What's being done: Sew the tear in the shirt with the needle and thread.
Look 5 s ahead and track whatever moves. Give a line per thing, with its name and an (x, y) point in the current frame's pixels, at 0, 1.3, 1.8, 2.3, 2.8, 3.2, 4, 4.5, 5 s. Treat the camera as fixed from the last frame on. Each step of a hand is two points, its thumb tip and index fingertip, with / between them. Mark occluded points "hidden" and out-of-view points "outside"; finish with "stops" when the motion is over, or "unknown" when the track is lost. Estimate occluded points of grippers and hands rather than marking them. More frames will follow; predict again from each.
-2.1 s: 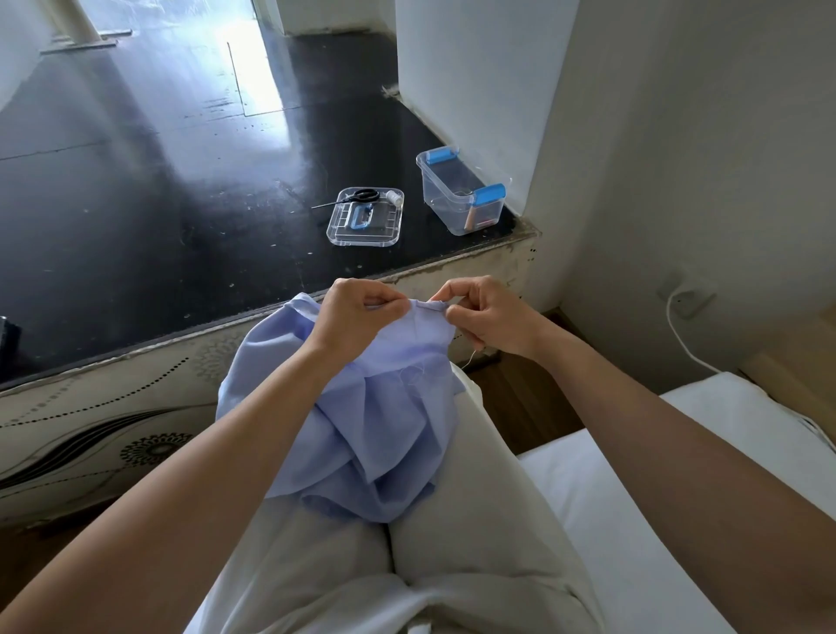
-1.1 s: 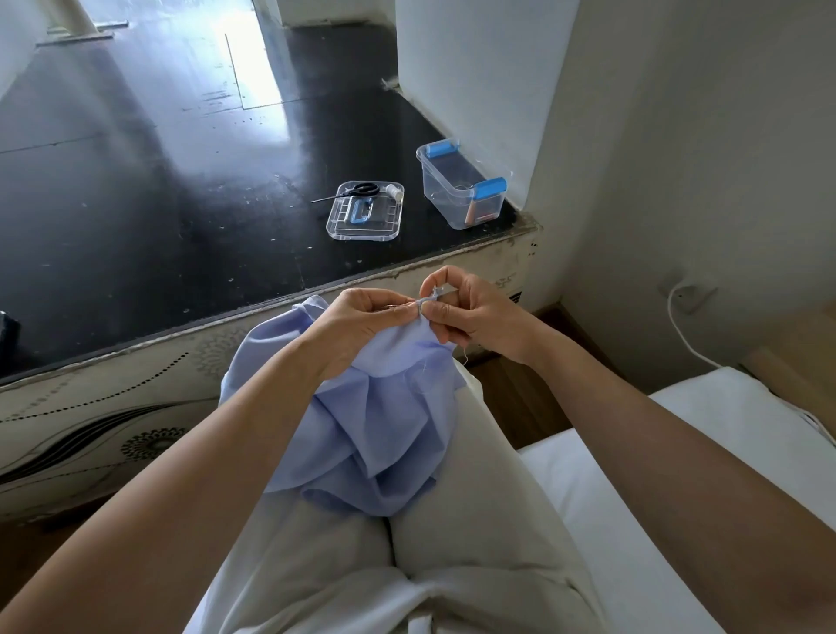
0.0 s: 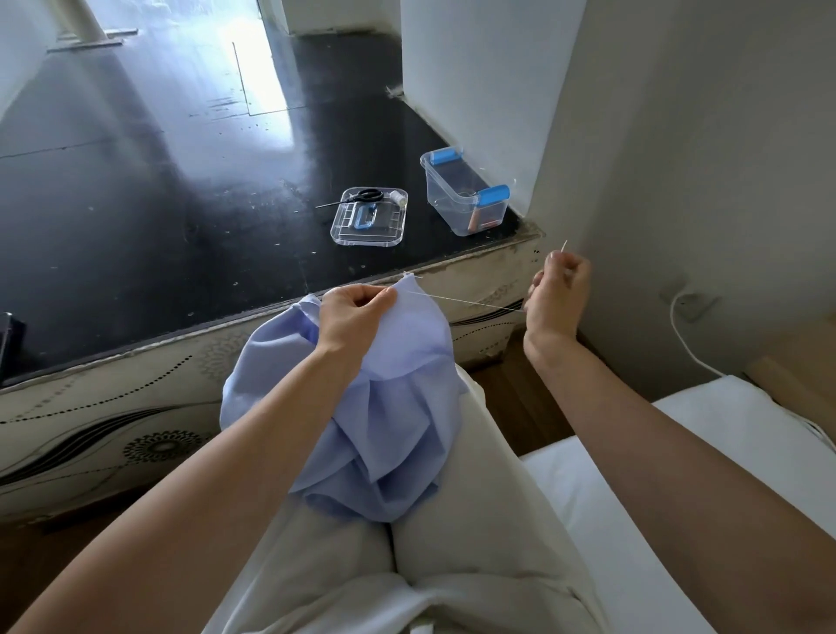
sewing needle with white thread: (563, 250) (448, 356) (431, 272) (440, 298) (424, 320) (440, 287) (445, 278) (452, 283) (454, 287)
left hand: (393, 287)/(397, 294) (396, 274)/(397, 278) (397, 283)/(401, 291) (397, 276)/(395, 286) (399, 280)/(393, 292) (399, 280)/(398, 292) (412, 310)/(417, 308) (403, 310)/(406, 306) (407, 309)/(413, 308)
right hand: (548, 253)/(543, 258) (437, 375)/(430, 375) (399, 293)/(412, 297) (420, 314)/(420, 310) (400, 331)/(402, 336) (419, 294)/(425, 303) (421, 302)/(422, 303) (427, 304)/(428, 304) (447, 295)/(443, 284)

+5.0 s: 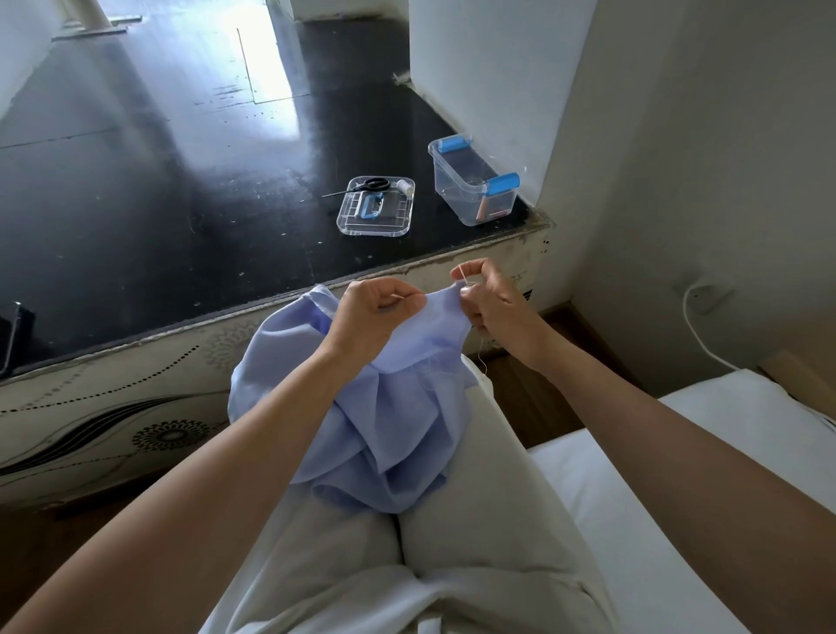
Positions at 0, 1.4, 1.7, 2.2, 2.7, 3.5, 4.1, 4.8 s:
sewing needle with white thread: (464, 277) (437, 306) (439, 307) (447, 303) (442, 311) (436, 302) (425, 299) (526, 264)
left hand: (415, 299)/(422, 298) (416, 300)/(420, 303) (422, 295)/(419, 298) (412, 302)/(422, 295) (422, 315)/(429, 318) (422, 305)/(431, 312) (428, 302)/(429, 309) (399, 281)/(406, 285)
right hand: (457, 285)/(452, 274) (444, 317)/(429, 305) (439, 317)/(436, 313) (452, 308)/(440, 312) (449, 312)/(435, 320) (445, 302)/(434, 298) (423, 289)/(423, 295) (505, 261)/(504, 264)

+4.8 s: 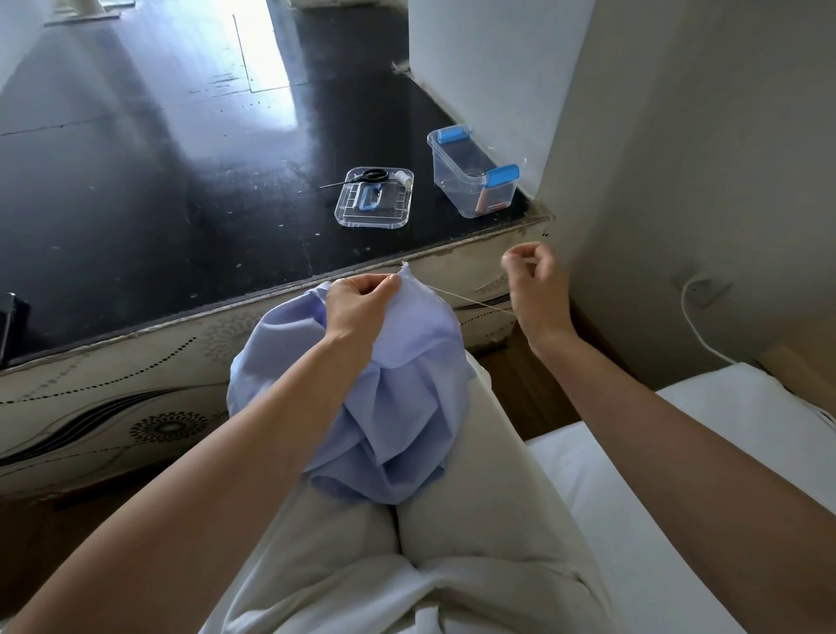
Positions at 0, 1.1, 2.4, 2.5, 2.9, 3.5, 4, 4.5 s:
sewing needle with white thread: (525, 256) (452, 275) (426, 298) (422, 324) (427, 276) (444, 280) (454, 283) (453, 285)
left hand: (398, 273)/(404, 277) (402, 269)/(397, 284) (407, 271)/(399, 290) (405, 268)/(392, 287) (409, 275)/(405, 284) (422, 285)/(423, 289) (410, 287)/(412, 285) (416, 290)/(417, 289)
right hand: (504, 253)/(503, 256) (432, 281)/(436, 289) (405, 305)/(415, 312) (409, 335)/(413, 338) (413, 280)/(425, 286) (425, 285)/(429, 288) (436, 286)/(437, 290) (436, 289)/(435, 292)

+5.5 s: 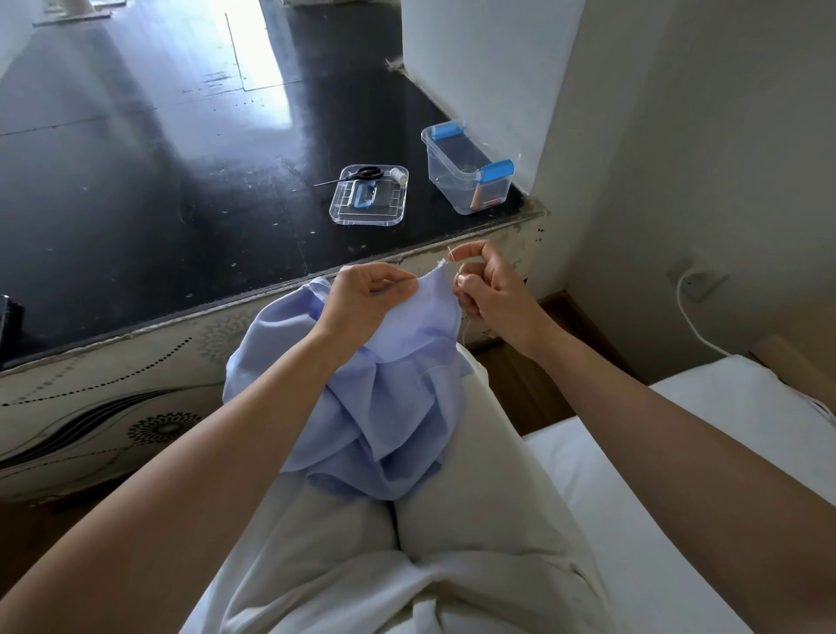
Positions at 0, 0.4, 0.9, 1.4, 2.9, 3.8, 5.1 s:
sewing needle with white thread: (452, 260) (433, 288) (434, 288) (438, 290) (438, 296) (429, 285) (442, 268)
left hand: (408, 280)/(417, 274) (404, 278)/(411, 283) (407, 279)/(413, 282) (408, 287)/(414, 285) (418, 297)/(427, 302) (423, 286)/(425, 297) (409, 276)/(411, 284)
right hand: (458, 274)/(451, 258) (443, 288)/(432, 287) (449, 292)/(433, 286) (447, 299)/(429, 283) (445, 297)/(433, 306) (425, 271)/(436, 276) (414, 281)/(424, 282)

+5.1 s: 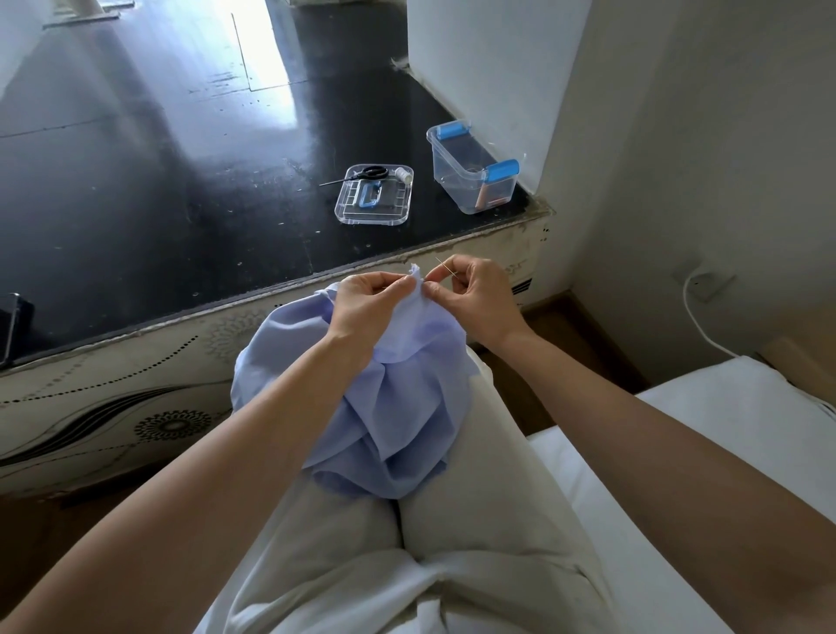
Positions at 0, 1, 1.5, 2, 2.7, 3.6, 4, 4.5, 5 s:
sewing needle with white thread: (447, 268) (434, 268) (435, 335) (441, 268) (456, 277) (459, 283) (458, 273) (443, 287) (439, 288)
left hand: (414, 276)/(416, 284) (414, 272)/(413, 281) (405, 269)/(402, 279) (416, 281)/(415, 282) (426, 290)/(425, 292) (420, 289)/(424, 286) (418, 283)/(424, 278) stops
right hand: (419, 280)/(429, 281) (416, 282)/(428, 284) (428, 364)/(425, 364) (420, 285)/(429, 288) (435, 283)/(439, 284) (443, 288)/(442, 290) (456, 280)/(445, 269) (449, 290)/(438, 286) (449, 293)/(435, 289)

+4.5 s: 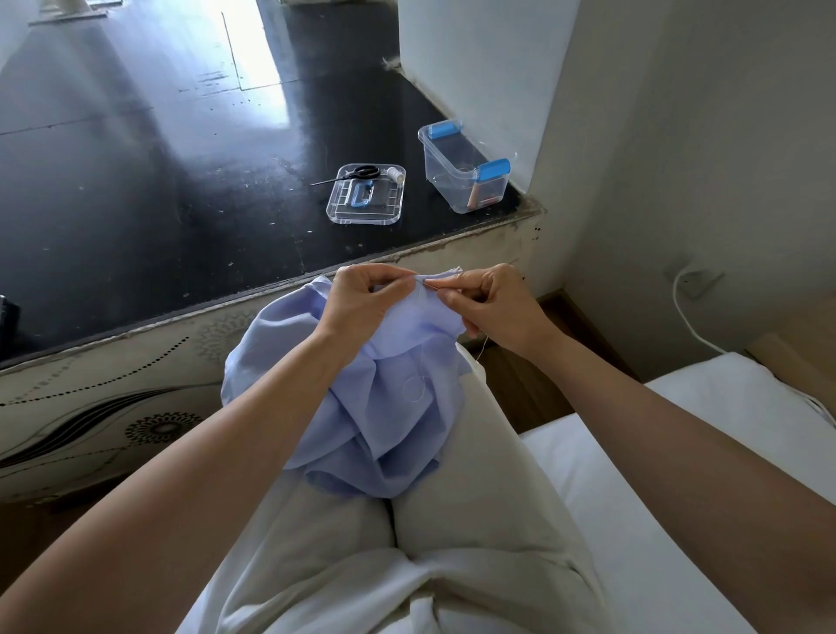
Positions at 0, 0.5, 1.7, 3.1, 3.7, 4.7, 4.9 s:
sewing needle with white thread: (434, 285) (430, 286) (431, 291) (423, 282) (523, 223) (445, 299) (453, 362)
left hand: (409, 277)/(412, 277) (409, 277)/(414, 279) (406, 288)/(415, 291) (420, 284)/(417, 294) (391, 278)/(397, 281) (389, 271)/(392, 274) (381, 265)/(386, 269)
right hand: (440, 288)/(429, 284) (440, 291)/(426, 287) (439, 293)/(427, 296) (420, 272)/(425, 269) (514, 235)/(504, 243) (426, 305)/(429, 310) (442, 384)/(441, 385)

